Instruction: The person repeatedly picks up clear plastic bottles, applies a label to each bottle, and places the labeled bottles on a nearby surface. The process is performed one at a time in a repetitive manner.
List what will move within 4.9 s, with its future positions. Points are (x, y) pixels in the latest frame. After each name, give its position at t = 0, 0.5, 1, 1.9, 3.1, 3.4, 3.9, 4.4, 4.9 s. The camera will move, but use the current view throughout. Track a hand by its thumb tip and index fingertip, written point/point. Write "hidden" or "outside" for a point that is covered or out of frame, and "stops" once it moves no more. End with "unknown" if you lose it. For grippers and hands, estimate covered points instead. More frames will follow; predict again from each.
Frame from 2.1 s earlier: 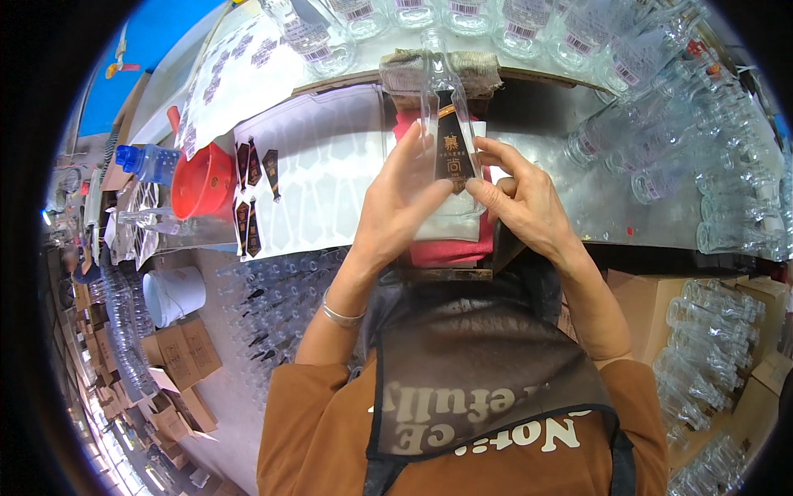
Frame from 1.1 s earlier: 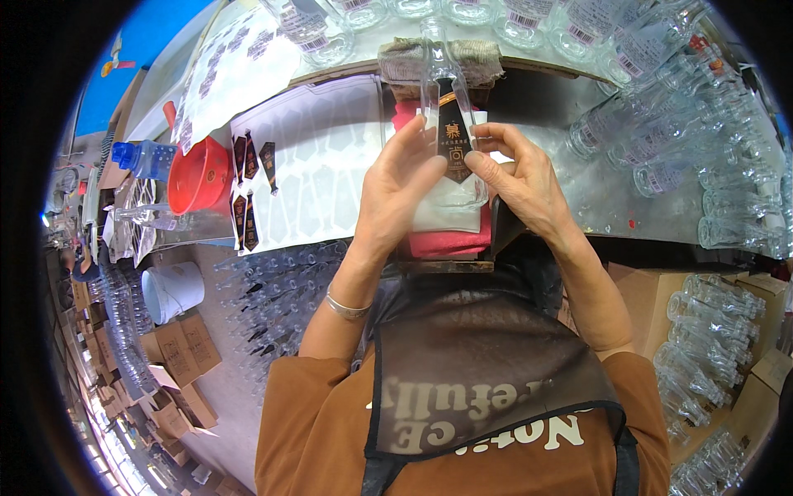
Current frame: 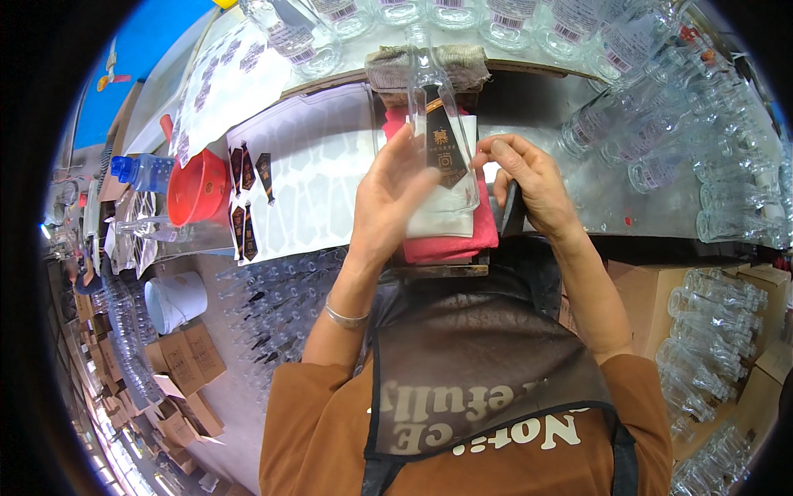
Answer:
black scraper card: (511, 207) (499, 136) (443, 53) (497, 157) (488, 81) (452, 55) (443, 46) (476, 51) (492, 166)
left hand: (435, 174)/(407, 126) (449, 181)/(409, 129) (455, 186)/(412, 133) (434, 78)/(415, 95) (385, 89)/(425, 101) (387, 95)/(425, 106) (425, 88)/(437, 102) (416, 78)/(435, 106) (418, 75)/(437, 99)
right hand: (493, 141)/(479, 147) (505, 121)/(503, 88) (448, 51)/(426, 27) (509, 130)/(489, 131) (491, 60)/(479, 50) (458, 45)/(446, 23) (448, 34)/(435, 14) (485, 31)/(476, 24) (472, 99)/(439, 62)

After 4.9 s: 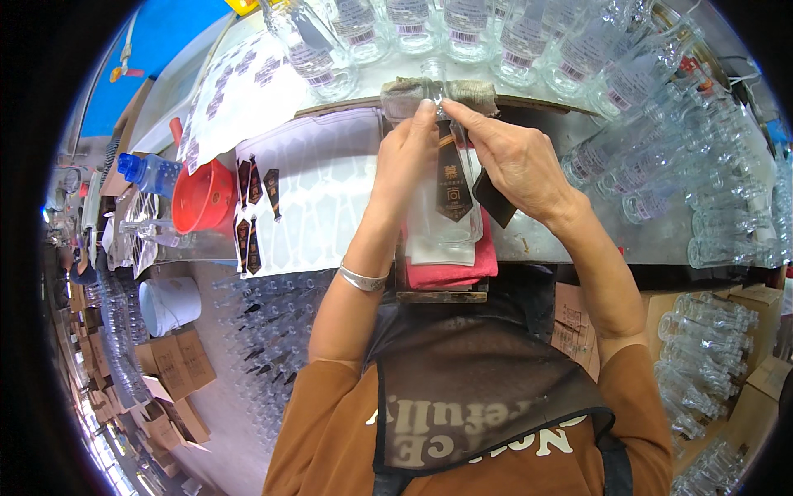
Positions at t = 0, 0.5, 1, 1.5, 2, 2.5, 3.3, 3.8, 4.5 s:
black scraper card: (493, 200) (498, 197) (512, 197) (499, 129) (475, 92) (473, 140) (471, 189) (447, 148) (502, 280)
left hand: (427, 106)/(443, 129) (416, 107)/(450, 120) (415, 104)/(441, 124) (427, 109)/(449, 132) (439, 119)/(448, 130) (394, 113)/(424, 123) (377, 133)/(398, 136) (372, 148)/(390, 147) (401, 170)/(401, 152)
right hand: (478, 134)/(449, 98) (470, 137)/(441, 98) (486, 128)/(467, 85) (511, 111)/(499, 97) (485, 88)/(480, 64) (488, 148)/(475, 132) (489, 197)/(463, 180) (459, 171)/(437, 157) (492, 275)/(476, 263)

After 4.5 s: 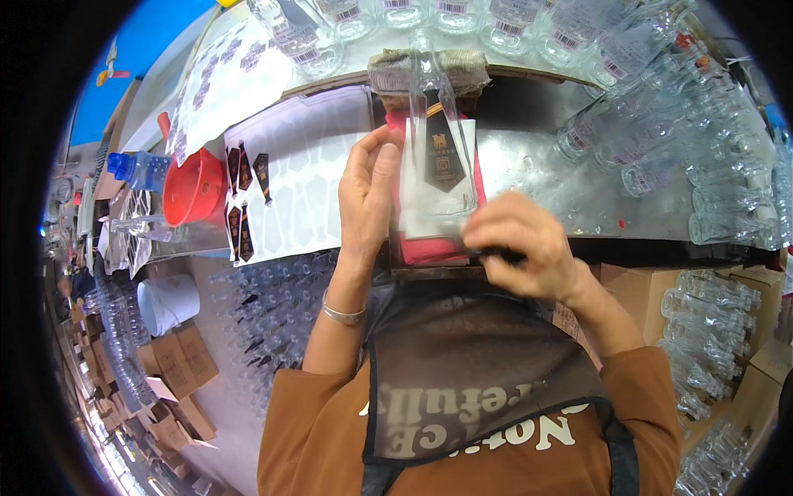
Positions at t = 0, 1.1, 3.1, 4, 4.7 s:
black scraper card: (501, 253) (492, 89) hidden hidden (488, 216)
clear barcode label: hidden hidden (257, 105) (446, 149) (441, 145)
left hand: (390, 144)/(390, 128) (453, 222)/(394, 140) (253, 121)/(253, 115) (442, 169)/(433, 117) (436, 161)/(432, 113)
right hand: (489, 248)/(472, 235) (489, 96)/(480, 76) (473, 216)/(480, 168) (469, 213)/(472, 166) (449, 156)/(456, 129)

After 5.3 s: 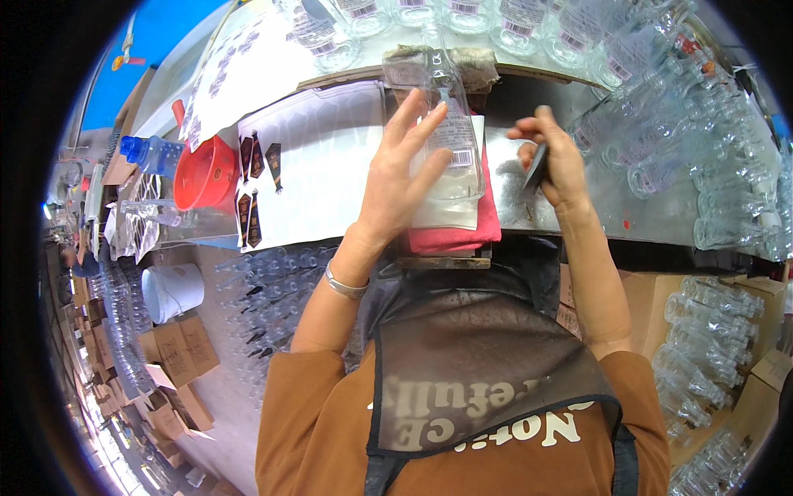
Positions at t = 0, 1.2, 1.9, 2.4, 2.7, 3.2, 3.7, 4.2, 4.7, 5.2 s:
clear bottle: (451, 126) (455, 113) (448, 126) (446, 133) (454, 153) (449, 130) (470, 164) (698, 204) (683, 172) (683, 172)
black scraper card: (535, 169) hidden (454, 157) (489, 89) (485, 96) (478, 106) (632, 169) (711, 228) (704, 207) (721, 261)
clear barcode label: (455, 140) (458, 123) (448, 129) (449, 144) (457, 155) (454, 147) (465, 185) (690, 211) (675, 181) (675, 181)
clear bottle: hidden hidden hidden hidden hidden hidden (764, 252) (764, 252) (764, 252) (735, 238)
left hand: (451, 154)/(444, 107) (457, 205)/(396, 124) (440, 204)/(400, 126) (446, 208)/(394, 129) (454, 204)/(387, 130) (424, 144)/(382, 100) (497, 190)/(442, 96) (498, 190)/(478, 114) (493, 185)/(483, 122) (482, 194)/(477, 143)
right hand: (531, 115)/(511, 121) (436, 168)/(429, 159) (475, 161)/(468, 147) (492, 102)/(488, 79) (431, 118)/(428, 104) (492, 109)/(478, 86) (515, 115)/(516, 79) (731, 181)/(738, 183) (722, 153)/(737, 152) (747, 227)/(753, 225)

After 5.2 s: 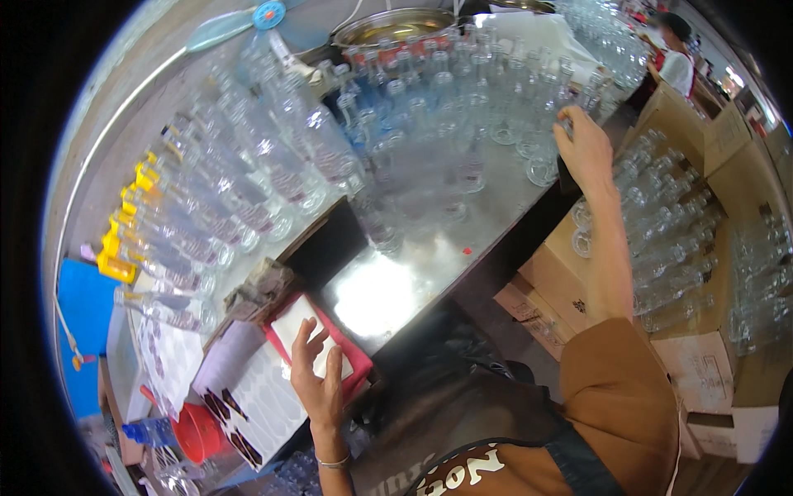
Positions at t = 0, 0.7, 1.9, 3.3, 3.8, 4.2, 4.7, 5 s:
black scraper card: (566, 176) (373, 370) hidden hidden (374, 358) (376, 354) stops
clear bottle: (549, 151) (275, 323) (298, 318) stops
black tie-shaped label: (233, 404) (233, 404) hidden (298, 341) (293, 340) (290, 337) (289, 330) (294, 331)
left hand: (337, 347)/(308, 319) (307, 348)/(270, 331) (247, 380)/(222, 387) (320, 363)/(309, 349) (296, 334)/(266, 306) (292, 329)/(263, 302) (306, 345)/(258, 320) (299, 352)/(269, 332)
right hand: (556, 125)/(561, 113) (314, 340)/(300, 312) (345, 331)/(331, 309) (352, 351)/(317, 321) (325, 348)/(319, 320) (320, 337)/(320, 319) (316, 340)/(313, 309) (312, 333)/(312, 307)

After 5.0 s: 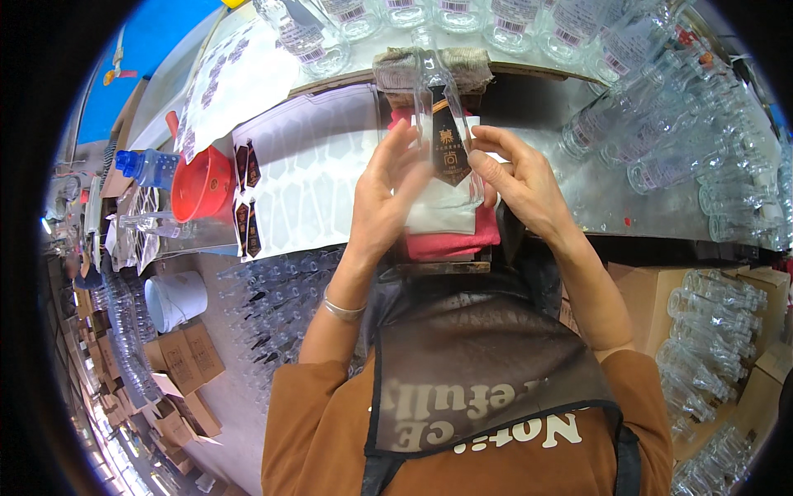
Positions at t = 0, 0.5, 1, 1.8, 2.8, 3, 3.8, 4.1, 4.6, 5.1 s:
black scraper card: (509, 232) (502, 228) (503, 229) (522, 153) (467, 61) (454, 59) (441, 42) (450, 56) (439, 92) (429, 128)
clear bottle: (445, 126) (445, 126) (446, 127) (447, 129) (450, 133) (451, 132) (452, 132) (451, 132) (453, 147) (444, 144)
black tie-shaped label: (447, 143) (446, 140) (447, 141) (450, 146) (452, 147) (452, 147) (452, 147) (452, 144) (454, 158) (450, 162)
right hand: (470, 162)/(475, 136) (459, 159)/(467, 132) (460, 162)/(468, 135) (549, 112)/(519, 121) (472, 51)/(465, 28) (463, 47)/(452, 23) (442, 48)/(425, 27) (452, 72)/(437, 52) (437, 123)/(432, 114) (448, 133)/(438, 115)

